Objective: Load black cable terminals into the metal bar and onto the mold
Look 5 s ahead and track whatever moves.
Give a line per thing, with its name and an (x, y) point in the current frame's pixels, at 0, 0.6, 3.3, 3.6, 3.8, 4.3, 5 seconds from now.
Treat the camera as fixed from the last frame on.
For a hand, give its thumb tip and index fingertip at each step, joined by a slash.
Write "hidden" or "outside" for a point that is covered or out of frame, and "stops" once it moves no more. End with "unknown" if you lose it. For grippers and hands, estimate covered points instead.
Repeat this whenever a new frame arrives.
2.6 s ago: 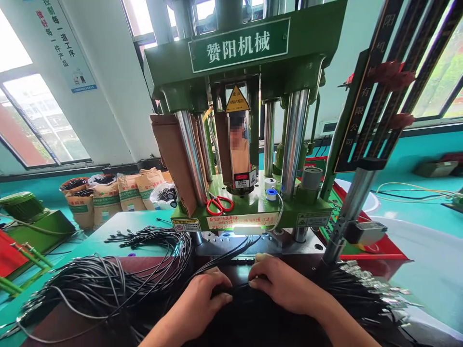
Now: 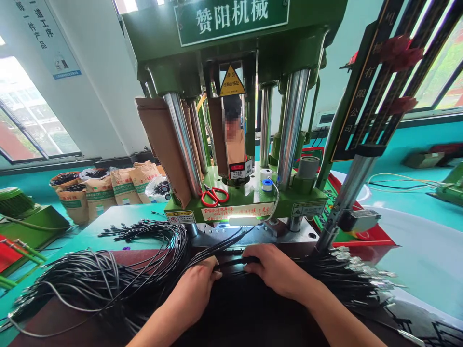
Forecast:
long slotted metal bar: (233, 253) (233, 253) (289, 254) (334, 286) (310, 284) (300, 289) (296, 289)
bunch of black cables with metal terminals: (231, 263) (235, 264) hidden hidden (274, 322) (276, 322) (278, 324)
right hand: (248, 267)/(241, 261) (249, 266)/(251, 269) (315, 268)/(295, 257) (360, 323)/(338, 287) (342, 306)/(316, 286) (317, 300)/(296, 284) (315, 308)/(298, 286)

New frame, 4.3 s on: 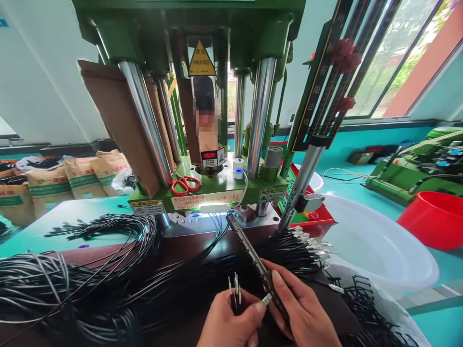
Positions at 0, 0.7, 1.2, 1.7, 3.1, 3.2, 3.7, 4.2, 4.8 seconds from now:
long slotted metal bar: (258, 265) (256, 266) (269, 265) (263, 267) (262, 267) (262, 268) (258, 269) (259, 269) (265, 278)
bunch of black cables with metal terminals: (237, 297) (239, 299) (241, 292) (238, 291) (243, 295) (243, 297) (246, 297) (248, 298) (240, 293)
left hand: (269, 298)/(258, 310) (269, 297)/(258, 311) (260, 308)/(254, 297) (261, 298)/(250, 290) (266, 287)/(258, 306) (268, 290)/(260, 310) (269, 293)/(265, 313) (270, 292)/(267, 309) (254, 295)/(248, 293)
right hand: (272, 273)/(258, 262) (270, 279)/(259, 264) (281, 277)/(273, 265) (278, 277)/(267, 267) (278, 277)/(268, 266) (277, 278)/(267, 267) (277, 281)/(264, 269) (276, 283)/(265, 270) (282, 285)/(269, 275)

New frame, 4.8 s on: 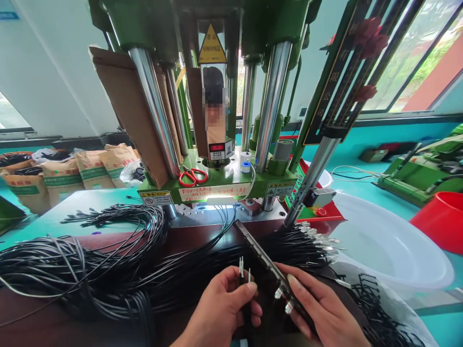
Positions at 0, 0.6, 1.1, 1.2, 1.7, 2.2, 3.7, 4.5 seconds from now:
left hand: (260, 283)/(253, 282) (272, 285)/(267, 295) (274, 284)/(267, 290) (270, 281)/(266, 284) (257, 273)/(252, 277) (261, 271)/(255, 282) (248, 262)/(244, 278) (216, 269)/(213, 273)

